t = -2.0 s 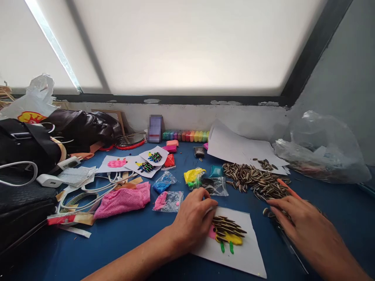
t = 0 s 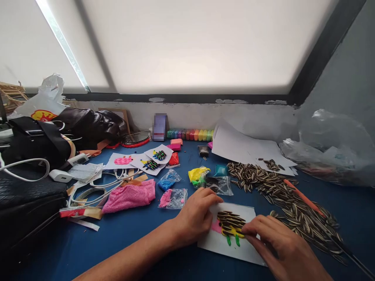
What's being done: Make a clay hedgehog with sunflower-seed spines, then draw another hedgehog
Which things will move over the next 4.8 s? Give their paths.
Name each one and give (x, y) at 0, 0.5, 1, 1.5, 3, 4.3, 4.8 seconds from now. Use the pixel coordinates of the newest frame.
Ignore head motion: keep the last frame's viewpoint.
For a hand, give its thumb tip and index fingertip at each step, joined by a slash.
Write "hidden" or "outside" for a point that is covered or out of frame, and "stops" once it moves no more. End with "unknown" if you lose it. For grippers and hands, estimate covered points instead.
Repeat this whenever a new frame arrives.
left hand: (204, 214)/(223, 205) (207, 215)/(225, 209) (207, 213)/(225, 209) (211, 212)/(225, 211) (218, 210)/(226, 212) (213, 210)/(227, 211) (218, 210)/(227, 210)
right hand: (249, 232)/(242, 237) (246, 232)/(238, 235) (245, 231)/(239, 236) (244, 231)/(238, 239) (271, 204)/(266, 200) (267, 207)/(258, 202) (261, 201)/(247, 195)

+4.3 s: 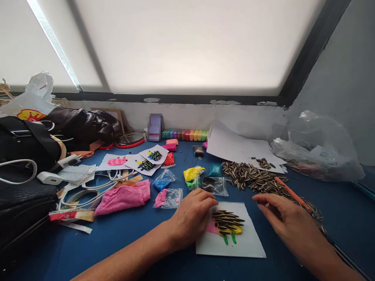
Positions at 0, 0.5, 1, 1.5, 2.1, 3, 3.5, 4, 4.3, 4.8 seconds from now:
striped sunflower seed: hidden hidden (257, 201) (252, 201) (251, 211) (251, 229) (241, 228) (240, 228) stops
right hand: (258, 203)/(250, 199) (253, 198)/(240, 192) (263, 197)/(257, 197) (255, 202)/(253, 206) (258, 212)/(256, 219) (254, 227)/(257, 238) (250, 228)/(246, 237) (248, 227)/(244, 235) (246, 227)/(243, 235) (247, 227)/(245, 240)

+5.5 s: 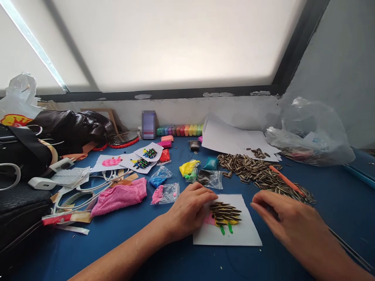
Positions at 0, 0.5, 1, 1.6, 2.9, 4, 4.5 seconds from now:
striped sunflower seed: hidden hidden hidden (243, 212) (236, 224) (229, 224) (228, 223)
left hand: (202, 206)/(220, 202) (211, 210)/(223, 203) (227, 250)/(225, 201) (226, 248)/(227, 203) (224, 241)/(226, 203) stops
right hand: (253, 201)/(253, 208) (249, 187)/(242, 183) (252, 187)/(251, 193) (242, 212)/(234, 210) (242, 223)/(241, 233) (238, 221)/(236, 232) (244, 221)/(234, 232)

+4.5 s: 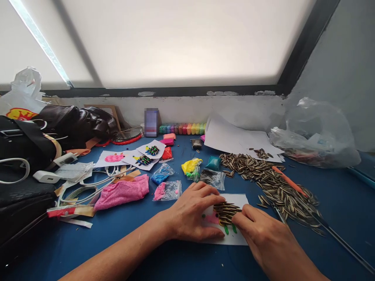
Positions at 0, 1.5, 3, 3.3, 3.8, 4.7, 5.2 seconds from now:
striped sunflower seed: hidden (257, 199) (244, 222) (241, 222) (239, 221) (237, 221) hidden
left hand: (224, 240)/(229, 203) (208, 197)/(218, 189) (227, 247)/(233, 200) stops
right hand: (246, 220)/(236, 231) (262, 200)/(263, 207) (250, 220)/(253, 231) (249, 219)/(247, 230) (247, 220)/(244, 228) (245, 218)/(246, 232) (252, 215)/(256, 224)

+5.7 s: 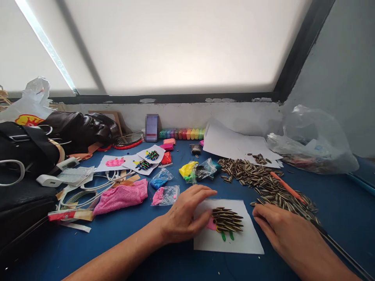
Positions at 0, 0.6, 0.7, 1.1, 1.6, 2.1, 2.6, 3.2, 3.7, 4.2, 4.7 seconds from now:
left hand: (209, 212)/(218, 195) (200, 198)/(208, 193) (200, 198)/(208, 194) (197, 197)/(209, 195) (194, 196)/(205, 194) (195, 193)/(202, 181) (194, 194)/(201, 183) (193, 195)/(202, 183) (194, 193)/(199, 175) (200, 180)/(208, 172) (193, 174)/(201, 173)
right hand: (257, 214)/(256, 221) (256, 210)/(257, 219) (258, 208)/(258, 216) (255, 207)/(254, 216) (261, 209)/(250, 213) (260, 212)/(246, 211) (259, 212)/(248, 213) (258, 211)/(248, 213) (256, 211)/(248, 214) (261, 214)/(250, 219) (247, 200)/(244, 208)

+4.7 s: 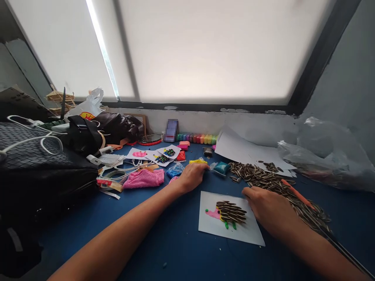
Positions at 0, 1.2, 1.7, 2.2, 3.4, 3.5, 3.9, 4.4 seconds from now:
bag of yellow clay: (197, 162) (197, 162) (197, 162) (200, 163) (226, 183) (227, 184) (229, 187) (216, 169)
clear bag of green clay: (206, 169) (201, 176) (206, 176) stops
left hand: (204, 170)/(211, 170) (201, 167)/(203, 168) (209, 179)/(205, 176) (195, 162)/(203, 158) (224, 188)/(228, 182) (225, 190)/(230, 184) (232, 193)/(235, 188) (217, 171)/(215, 166)
right hand: (252, 197)/(249, 205) (247, 200)/(248, 210) (247, 201)/(248, 210) (247, 201)/(248, 210) (240, 190)/(239, 189) (239, 192)/(240, 192) (242, 189)/(240, 191) (245, 188)/(239, 180)

